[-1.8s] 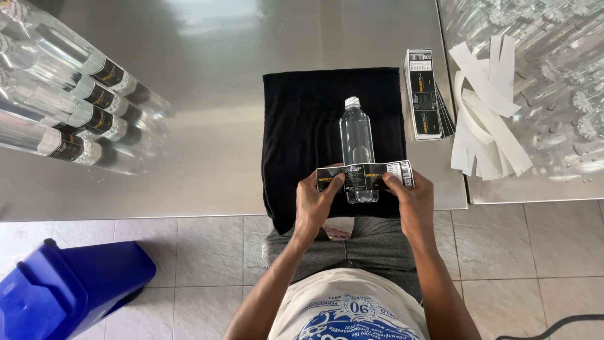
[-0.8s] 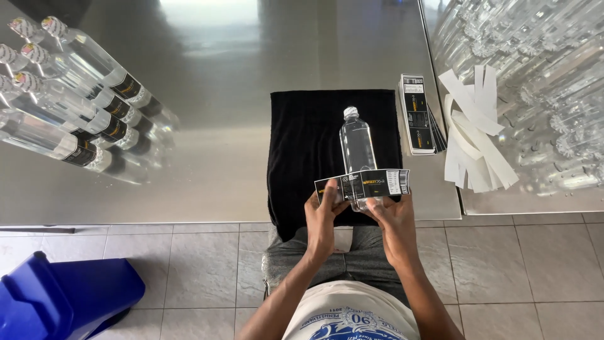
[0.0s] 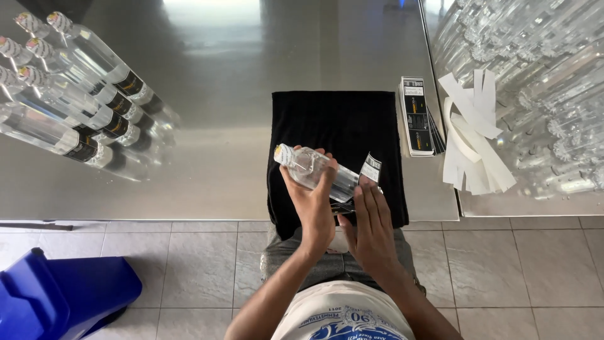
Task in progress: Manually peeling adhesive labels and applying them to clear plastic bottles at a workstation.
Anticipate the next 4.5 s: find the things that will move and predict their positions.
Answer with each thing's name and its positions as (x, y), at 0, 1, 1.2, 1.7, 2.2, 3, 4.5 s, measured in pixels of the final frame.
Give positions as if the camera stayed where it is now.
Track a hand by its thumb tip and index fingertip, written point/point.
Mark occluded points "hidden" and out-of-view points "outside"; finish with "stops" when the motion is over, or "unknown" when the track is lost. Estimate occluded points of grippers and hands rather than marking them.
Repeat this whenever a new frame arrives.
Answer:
clear plastic bottle: (319, 173) (393, 169) (403, 172) (373, 232) (351, 265) (348, 192) (359, 167)
black adhesive label: (347, 187) (335, 180) (354, 174) (351, 196) (345, 221) (335, 227) (358, 197)
left hand: (338, 164)/(302, 151) (382, 213)/(368, 178) (369, 228)/(361, 202) (357, 205)/(347, 185) (367, 225)/(347, 207) (350, 237)/(316, 187) (336, 205)/(333, 173)
right hand: (338, 217)/(356, 188) (369, 188)/(381, 159) (381, 183)/(399, 156) (347, 242)/(379, 206) (349, 276)/(356, 254) (339, 204)/(351, 175) (370, 141)/(350, 128)

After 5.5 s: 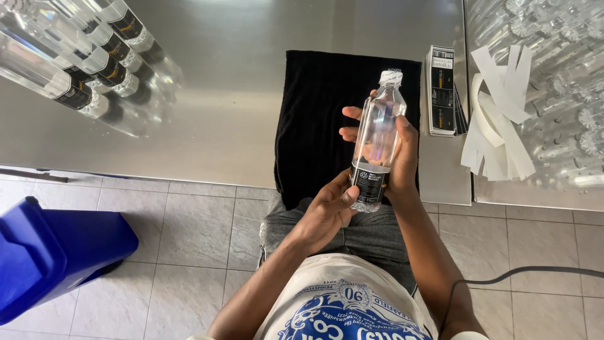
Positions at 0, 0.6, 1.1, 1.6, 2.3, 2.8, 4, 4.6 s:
clear plastic bottle: (377, 144) (362, 147) (299, 163) (61, 100) (41, 88) (62, 67) stops
black adhesive label: (369, 182) (357, 186) (235, 150) (122, 117) (93, 108) (110, 96) stops
left hand: (358, 186)/(368, 161) (346, 198)/(358, 173) (339, 173)/(298, 124) (139, 92)/(80, 94) (126, 105)/(67, 101) (118, 99)/(7, 87) unknown
right hand: (406, 116)/(372, 92) (390, 113)/(355, 106) (308, 188)/(328, 108) (363, 179)/(362, 147) (391, 181)/(386, 168) (397, 176)/(391, 167) outside (580, 61)/outside

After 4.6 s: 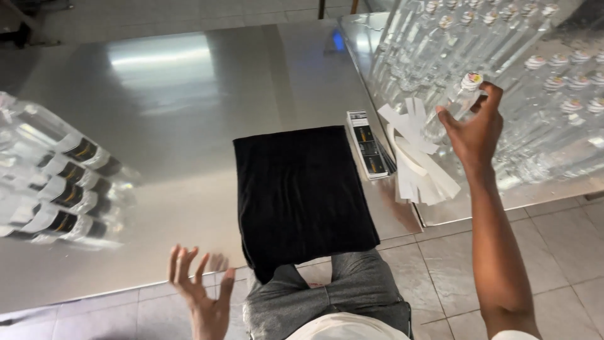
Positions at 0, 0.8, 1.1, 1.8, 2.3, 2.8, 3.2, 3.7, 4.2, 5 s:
clear plastic bottle: (453, 110) (281, 205) (315, 200) (334, 198) (329, 197) stops
black adhesive label: hidden hidden (365, 142) (369, 151) (344, 179) (339, 245) (321, 235) (325, 237) (333, 241) (343, 220)
white backing paper strip: hidden hidden hidden hidden (344, 179) (339, 245) (322, 235) (326, 237) (333, 241) (343, 220)
left hand: (234, 272)/(189, 249) (279, 224)/(259, 204) (321, 223)/(316, 201) (350, 229)/(340, 203) (295, 257)/(292, 254) (332, 233)/(324, 210) (306, 225)/(305, 214) (331, 242)/(328, 222) (337, 249)/(339, 234) (299, 243)/(287, 224)
right hand: (437, 110)/(475, 89) (295, 172)/(305, 159) (372, 166)/(372, 152) (385, 170)/(378, 163) (393, 179)/(393, 171) (350, 225)/(344, 206) (340, 236)/(339, 214) (338, 241)/(340, 232) (341, 244)/(341, 240) (397, 216)/(404, 211)

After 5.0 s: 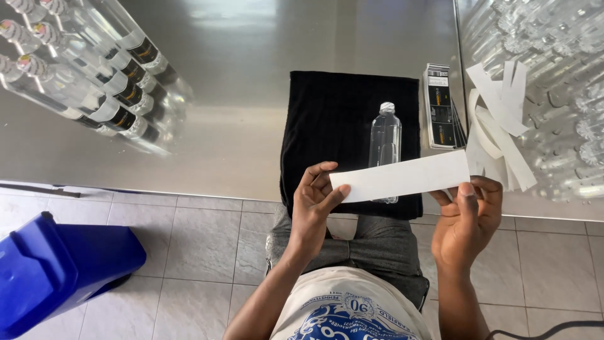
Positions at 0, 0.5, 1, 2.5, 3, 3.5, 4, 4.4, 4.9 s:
black adhesive label: (400, 177) (397, 201) (379, 201) (374, 230) (400, 195) (425, 218) outside (591, 190) (407, 134)
white backing paper strip: (400, 177) (397, 201) (379, 201) (374, 230) (399, 195) (423, 218) (506, 114) (529, 116) (529, 116)
left hand: (347, 188)/(337, 167) (372, 192)/(367, 181) (361, 188)/(365, 187) (372, 196)/(374, 187) (359, 218)/(366, 193) (431, 204)/(448, 202) (489, 70)/(501, 75) (531, 175)/(561, 134) (391, 140)/(380, 114)
right hand: (464, 188)/(474, 184) (365, 197)/(378, 178) (364, 200)/(368, 180) (409, 212)/(404, 200) (435, 205)/(437, 198) (427, 222)/(429, 217) outside outside (477, 175)/(454, 165)

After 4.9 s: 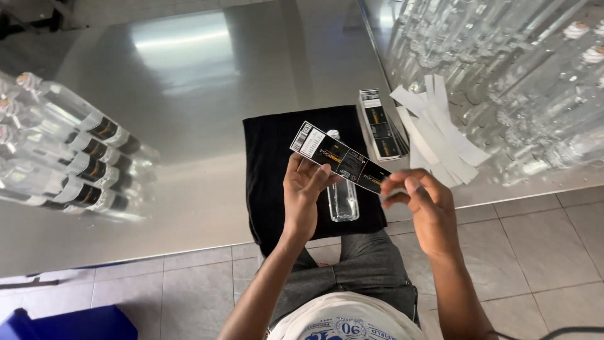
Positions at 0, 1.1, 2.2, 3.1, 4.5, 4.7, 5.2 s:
clear plastic bottle: (341, 181) (341, 181) (341, 181) (341, 181) (341, 173) (341, 170) (325, 172)
black adhesive label: (343, 159) (345, 202) (341, 194) (340, 197) (336, 194) (337, 189) (343, 211)
left hand: (330, 166)/(318, 146) (325, 212)/(331, 222) (323, 189)/(324, 196) (321, 191)/(321, 196) (319, 193)/(321, 197) (322, 192)/(324, 197) (266, 213)/(281, 182)
right hand: (407, 182)/(390, 177) (374, 201)/(377, 196) (378, 194)/(377, 203) (376, 194)/(376, 206) (359, 206)/(389, 191) (349, 200)/(381, 183) (360, 223)/(379, 167)

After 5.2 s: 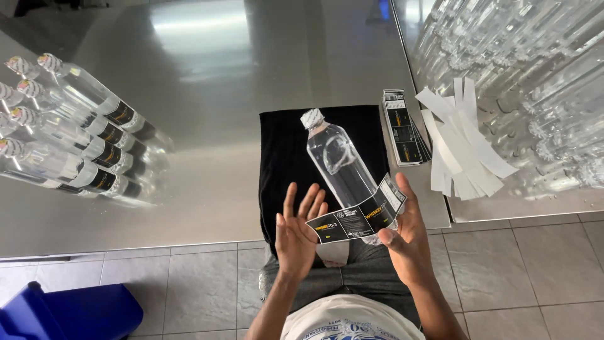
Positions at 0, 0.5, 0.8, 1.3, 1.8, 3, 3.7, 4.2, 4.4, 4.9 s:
clear plastic bottle: (343, 175) (317, 186) (316, 196) (322, 204) (361, 189) (340, 275) (332, 279) (331, 278) (346, 262) (264, 209)
black adhesive label: (361, 218) (348, 198) (357, 197) (355, 217) (353, 216) (333, 227) (322, 230) (319, 230) (329, 224) (294, 223)
left hand: (280, 214)/(297, 182) (311, 175)/(285, 165) (321, 190)/(289, 175) (339, 201)/(303, 175) (384, 210)/(353, 152) (334, 229)/(338, 213) (337, 228)/(324, 202) (327, 222)/(320, 204) (343, 243)/(313, 212) (300, 227)/(289, 193)
right hand: (379, 234)/(401, 175) (356, 219)/(396, 181) (331, 229)/(358, 201) (336, 235)/(363, 174) (353, 208)/(365, 165) (341, 288)/(343, 275) (338, 297)/(327, 287) (356, 282)/(327, 279) (330, 282)/(354, 241) (317, 238)/(316, 204)

